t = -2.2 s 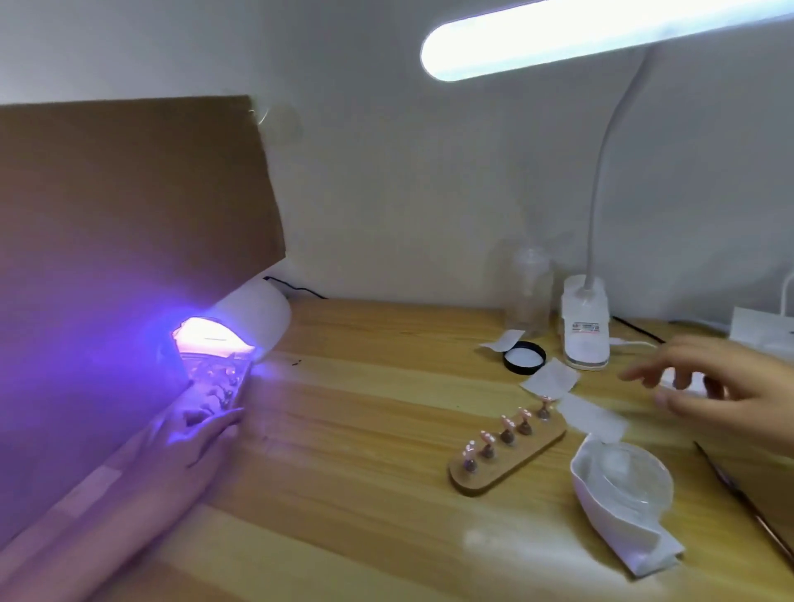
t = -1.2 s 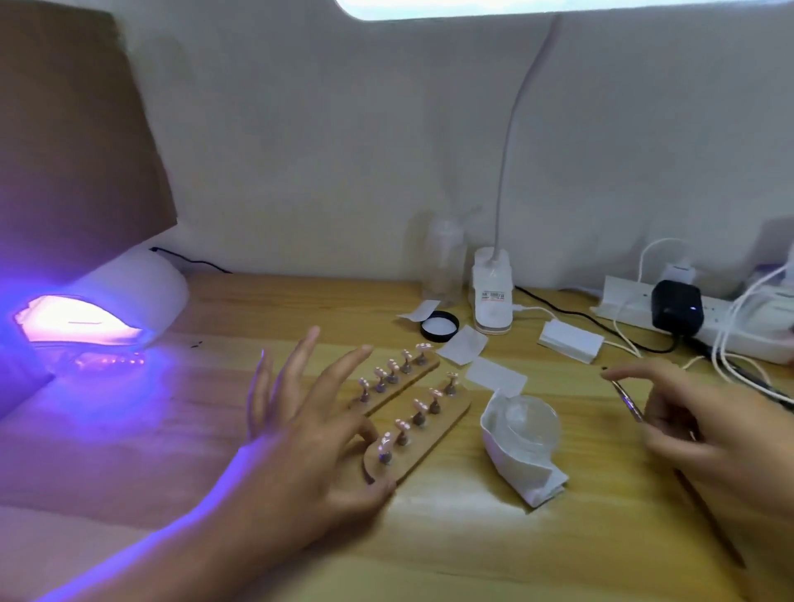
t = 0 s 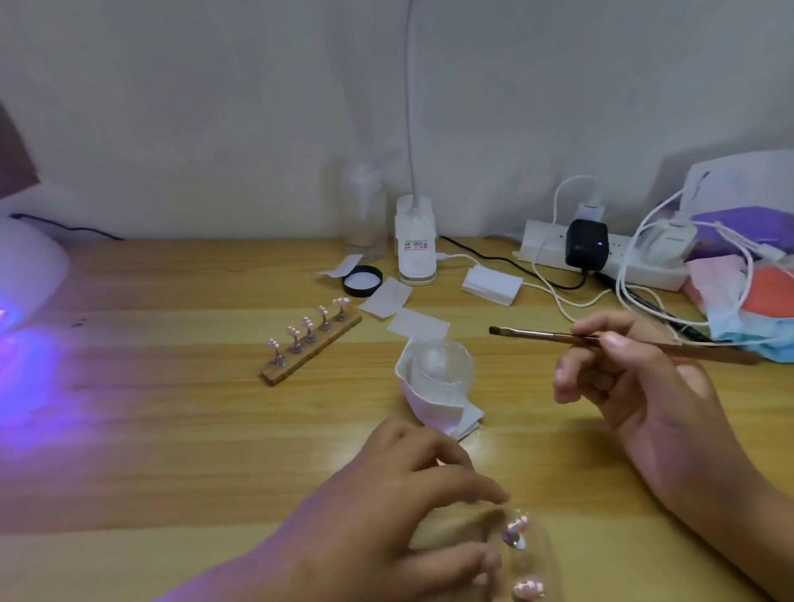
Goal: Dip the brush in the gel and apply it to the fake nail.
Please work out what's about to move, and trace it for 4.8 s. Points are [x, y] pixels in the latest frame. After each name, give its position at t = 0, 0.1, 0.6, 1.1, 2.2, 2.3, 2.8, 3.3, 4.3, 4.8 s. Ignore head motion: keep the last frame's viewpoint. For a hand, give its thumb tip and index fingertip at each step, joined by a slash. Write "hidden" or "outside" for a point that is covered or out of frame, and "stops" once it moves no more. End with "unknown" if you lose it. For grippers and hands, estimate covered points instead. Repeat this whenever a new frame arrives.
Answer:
rounded wooden stand with fake nails: [530, 596] [530, 596] [530, 596] [530, 596] [530, 596] [530, 596] [530, 596] [530, 596] outside [502, 563]
brown-handled nail brush: [624, 344] [617, 342] [587, 359] [566, 349] [552, 394] [553, 395] [563, 412] [601, 376] [571, 423] [527, 378]
clear gel jar wrapped in tissue: [435, 377] [435, 377] [435, 377] [435, 377] [456, 380] [455, 381] [471, 397] [447, 380] [439, 376] [439, 376]
small pink fake nail on metal peg: [516, 529] [517, 528] [493, 505] [383, 364] [409, 379] [409, 379] [420, 392] [393, 364] [435, 452] [411, 427]
pink and white fake nail on metal peg: [528, 588] [528, 588] [528, 588] [528, 588] [528, 588] [528, 588] [528, 588] [528, 588] [515, 567] [488, 511]
left hand: [513, 573]/[531, 494] [535, 575]/[546, 492] [517, 519]/[510, 486] [401, 377]/[406, 372] [418, 393]/[426, 406] [418, 392]/[426, 405] [425, 399]/[438, 414] [407, 382]/[418, 402] [434, 462]/[432, 481] [417, 435]/[422, 454]
right hand: [605, 337]/[577, 336] [594, 343]/[571, 337] [585, 348]/[557, 353] [617, 346]/[572, 332] [552, 389]/[508, 377] [555, 391]/[511, 378] [558, 392]/[515, 396] [609, 361]/[565, 375] [559, 379]/[527, 410] [587, 335]/[560, 344]

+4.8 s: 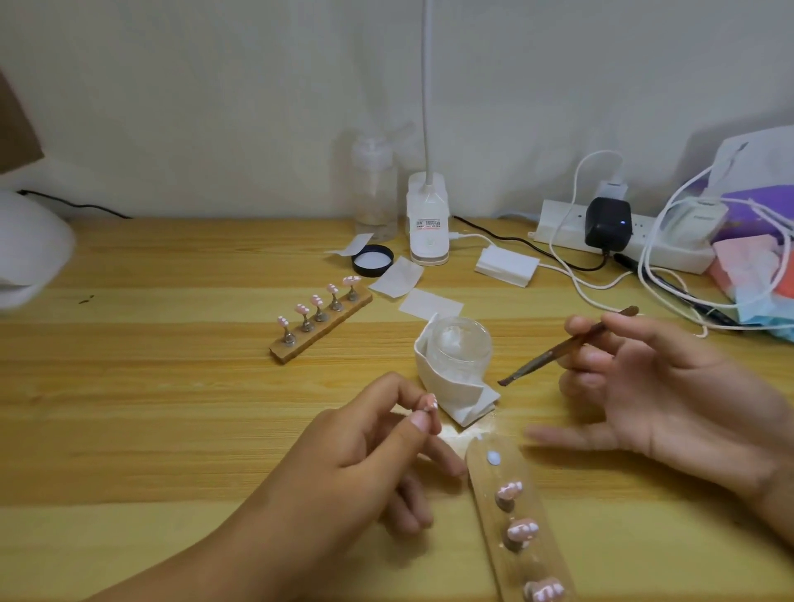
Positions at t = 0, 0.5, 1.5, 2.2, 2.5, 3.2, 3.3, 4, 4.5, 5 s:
brown-handled nail brush: [571, 345] [596, 354] [588, 357] [590, 352] [594, 343] [583, 363] [582, 374] [583, 364] [579, 373] [584, 361]
small pink fake nail on metal peg: [428, 405] [461, 420] [470, 434] [465, 419] [467, 425] [466, 429] [468, 433] [470, 444] [471, 444] [470, 436]
left hand: [433, 414]/[438, 434] [462, 450]/[463, 436] [461, 451]/[475, 447] [454, 438]/[470, 428] [463, 451]/[468, 437] [467, 451]/[469, 445] [463, 450]/[470, 450] [465, 462]/[473, 457] [467, 463]/[471, 458] [467, 458]/[475, 451]
right hand: [615, 313]/[584, 323] [613, 337]/[591, 352] [605, 336]/[587, 358] [617, 323]/[592, 341] [620, 331]/[569, 337] [602, 331]/[581, 366] [594, 338]/[582, 375] [602, 328]/[578, 363] [601, 346]/[574, 375] [601, 345]/[575, 353]

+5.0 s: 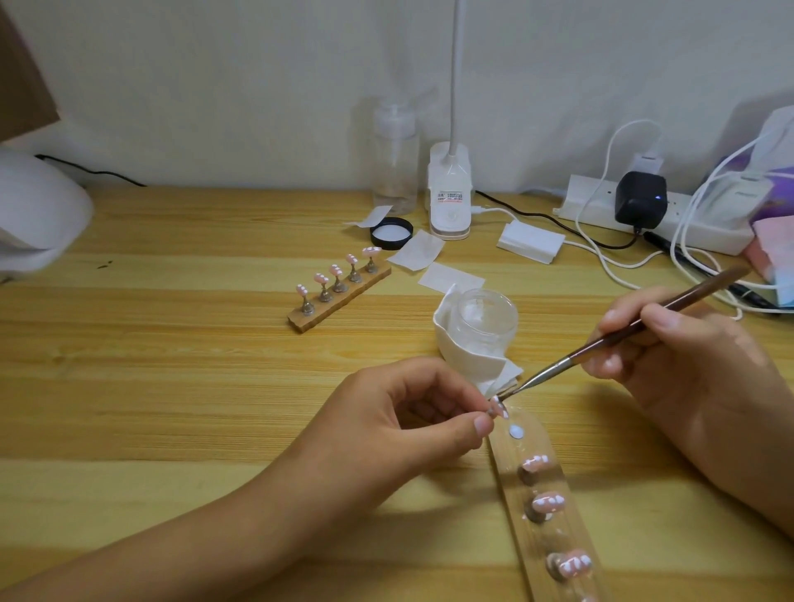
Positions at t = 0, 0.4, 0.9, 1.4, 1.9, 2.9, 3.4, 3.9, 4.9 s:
brown-handled nail brush: [620, 334] [616, 345] [610, 344] [609, 331] [610, 342] [625, 307] [632, 296] [644, 295] [639, 321]
small pink fake nail on metal peg: [498, 407] [496, 407] [500, 411] [499, 410] [493, 410] [529, 420] stops
pink and white fake nail on metal peg: [533, 465] [533, 465] [533, 465] [533, 465] [533, 465] [533, 465] [536, 464] [525, 443] [415, 304]
left hand: [494, 429]/[502, 422] [493, 430]/[496, 420] [503, 438]/[495, 424] [501, 438]/[493, 424] [502, 447]/[488, 433] [527, 427]/[534, 422] [546, 492]/[529, 460] [542, 465]/[524, 445] [438, 318]/[436, 317]
right hand: [641, 318]/[611, 326] [627, 326]/[612, 352] [677, 316]/[609, 332] [663, 301]/[615, 320] [655, 314]/[599, 329] [644, 286]/[610, 300] [646, 281]/[618, 287] [654, 291]/[625, 283] [643, 322]/[607, 299]

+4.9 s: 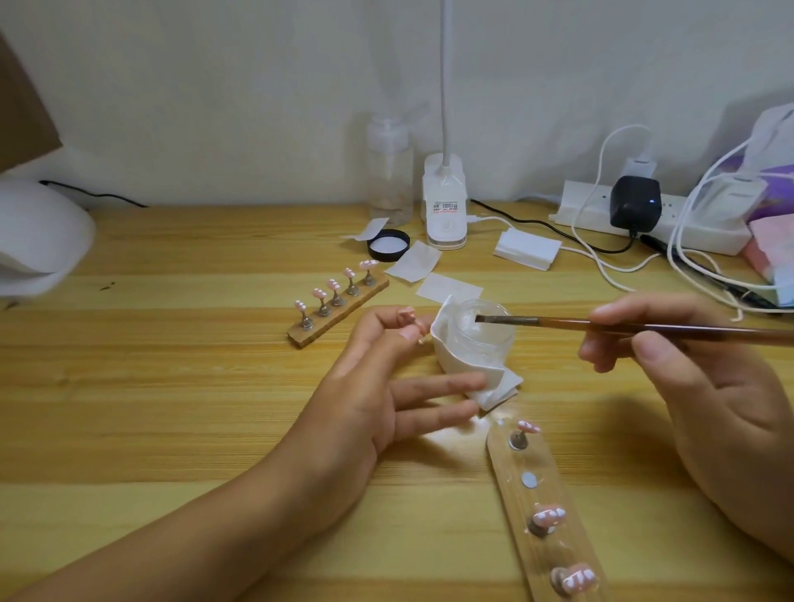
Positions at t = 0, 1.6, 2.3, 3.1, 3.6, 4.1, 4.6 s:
brown-handled nail brush: [633, 329] [605, 380] [594, 384] [598, 383] [644, 339] [689, 298] [653, 288]
clear gel jar wrapped in tissue: [474, 339] [492, 349] [497, 350] [499, 352] [487, 342] stops
pink and white fake nail on metal peg: [411, 318] [434, 325] [442, 329] [445, 332] [425, 320] stops
left hand: [433, 331]/[432, 329] [445, 339]/[459, 341] [453, 346]/[462, 349] [454, 347]/[465, 348] [445, 334]/[443, 334] [443, 335]/[450, 337] [446, 331]/[444, 336]
right hand: [638, 329]/[600, 308] [405, 414]/[390, 417] [578, 373]/[546, 374] [573, 365]/[547, 358] unknown

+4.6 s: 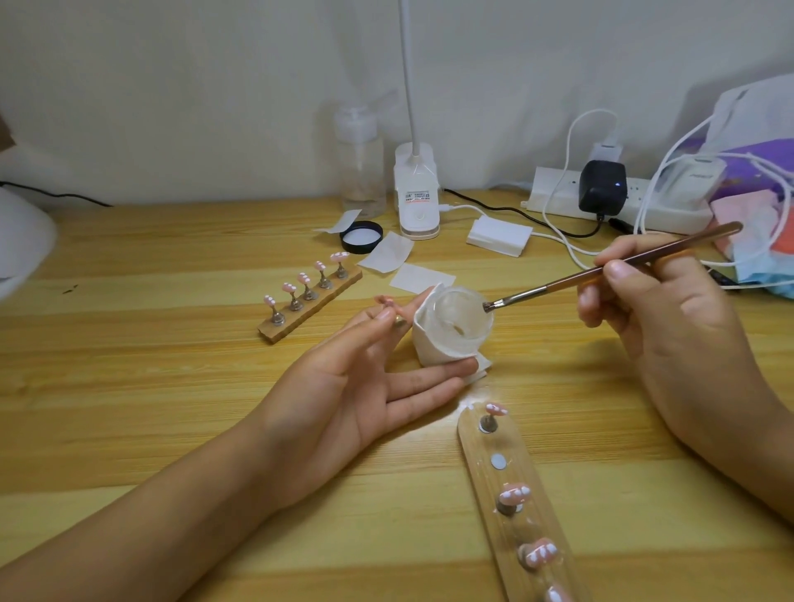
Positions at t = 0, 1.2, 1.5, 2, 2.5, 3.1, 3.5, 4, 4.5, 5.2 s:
brown-handled nail brush: [613, 268] [590, 304] [593, 304] [600, 308] [589, 314] [593, 303] [588, 308] [591, 314] [588, 324] [580, 323]
pink and white fake nail on metal peg: [390, 305] [456, 365] [459, 372] [457, 373] [447, 367] [452, 375] [456, 378] [462, 375] [459, 388] [460, 401]
left hand: [411, 319]/[411, 324] [454, 386]/[459, 378] [460, 401]/[454, 387] [459, 405]/[456, 391] [459, 401]/[453, 389] [458, 399]/[467, 385] [462, 403]/[469, 390] [461, 399]/[475, 389] [458, 404]/[464, 399] [457, 416]/[467, 410]
right hand: [613, 268]/[600, 259] [596, 300]/[593, 294] [594, 300]/[584, 304] [579, 309]/[570, 315] [580, 308]/[570, 312] [612, 295]/[578, 304] [611, 295]/[570, 301] [598, 292]/[582, 322] [586, 322]/[575, 327] [596, 314]/[564, 320]

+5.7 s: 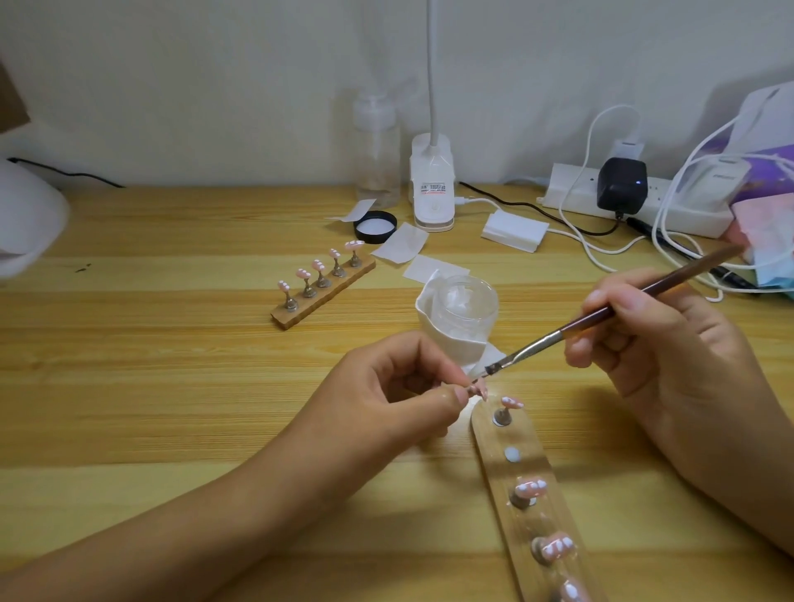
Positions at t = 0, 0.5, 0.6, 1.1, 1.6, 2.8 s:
brown-handled nail brush: [608, 313] [631, 299] [626, 305] [629, 304] [627, 307] [640, 300]
pink and white fake nail on metal peg: [478, 390] [483, 369] [483, 371] [481, 368] [476, 361] [496, 404]
left hand: [480, 407]/[476, 400] [477, 392]/[488, 380] [477, 392]/[487, 385] [474, 392]/[475, 385] [470, 388]/[480, 377] [510, 423]/[500, 419]
right hand: [602, 293]/[603, 312] [627, 295]/[612, 301] [619, 300]/[608, 310] [624, 297]/[614, 307] [622, 313]/[603, 306] [631, 311]/[614, 299]

